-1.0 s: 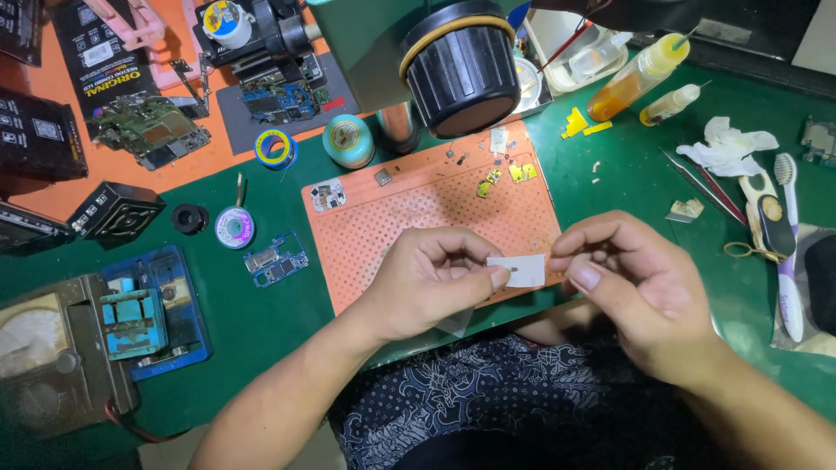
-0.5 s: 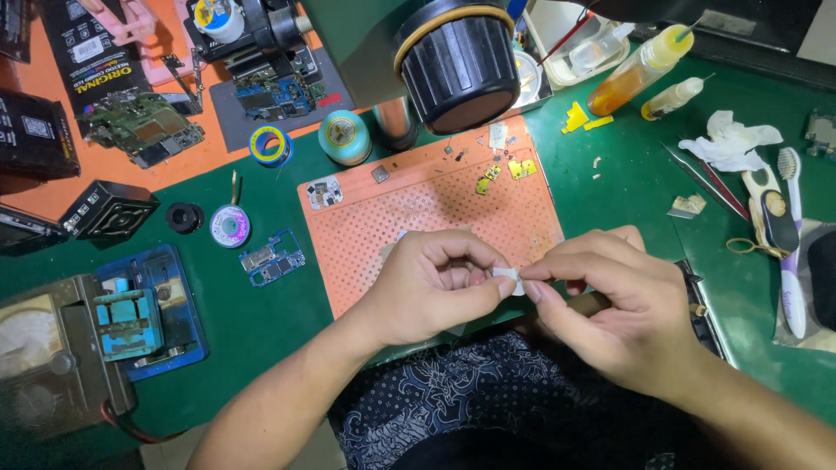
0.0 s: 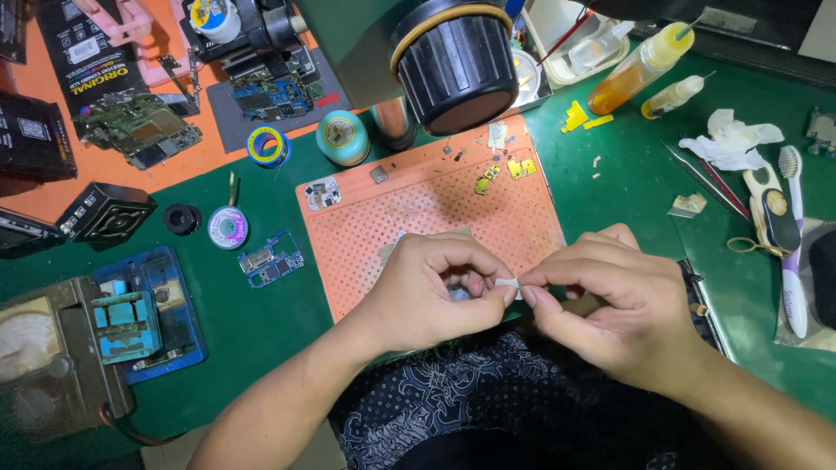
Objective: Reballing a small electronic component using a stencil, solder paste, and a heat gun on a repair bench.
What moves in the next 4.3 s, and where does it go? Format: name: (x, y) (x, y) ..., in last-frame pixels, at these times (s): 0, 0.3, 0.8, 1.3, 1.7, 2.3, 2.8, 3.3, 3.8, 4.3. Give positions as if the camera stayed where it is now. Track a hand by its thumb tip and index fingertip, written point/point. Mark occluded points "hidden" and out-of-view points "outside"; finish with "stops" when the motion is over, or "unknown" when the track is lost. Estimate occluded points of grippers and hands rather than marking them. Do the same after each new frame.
small white paper piece: (509, 286) (513, 286) (513, 285) (516, 284) (453, 207) (448, 197) (485, 229) (498, 233) (489, 215) (549, 221)
left hand: (509, 294)/(511, 292) (511, 293)/(514, 288) (510, 295)/(514, 290) (508, 296)/(508, 291) (439, 226)/(440, 213) (423, 212)/(427, 201) (454, 243)/(458, 233) (489, 243)/(488, 233) (503, 261)/(496, 214) (485, 244)/(471, 236)
right hand: (523, 293)/(527, 287) (526, 289)/(527, 290) (535, 285)/(529, 285) (534, 282)/(536, 287) (498, 282)/(499, 280) (455, 244)/(456, 250) (530, 239)/(506, 227) (505, 239)/(507, 245) (507, 257)/(488, 226) (557, 231)/(555, 235)

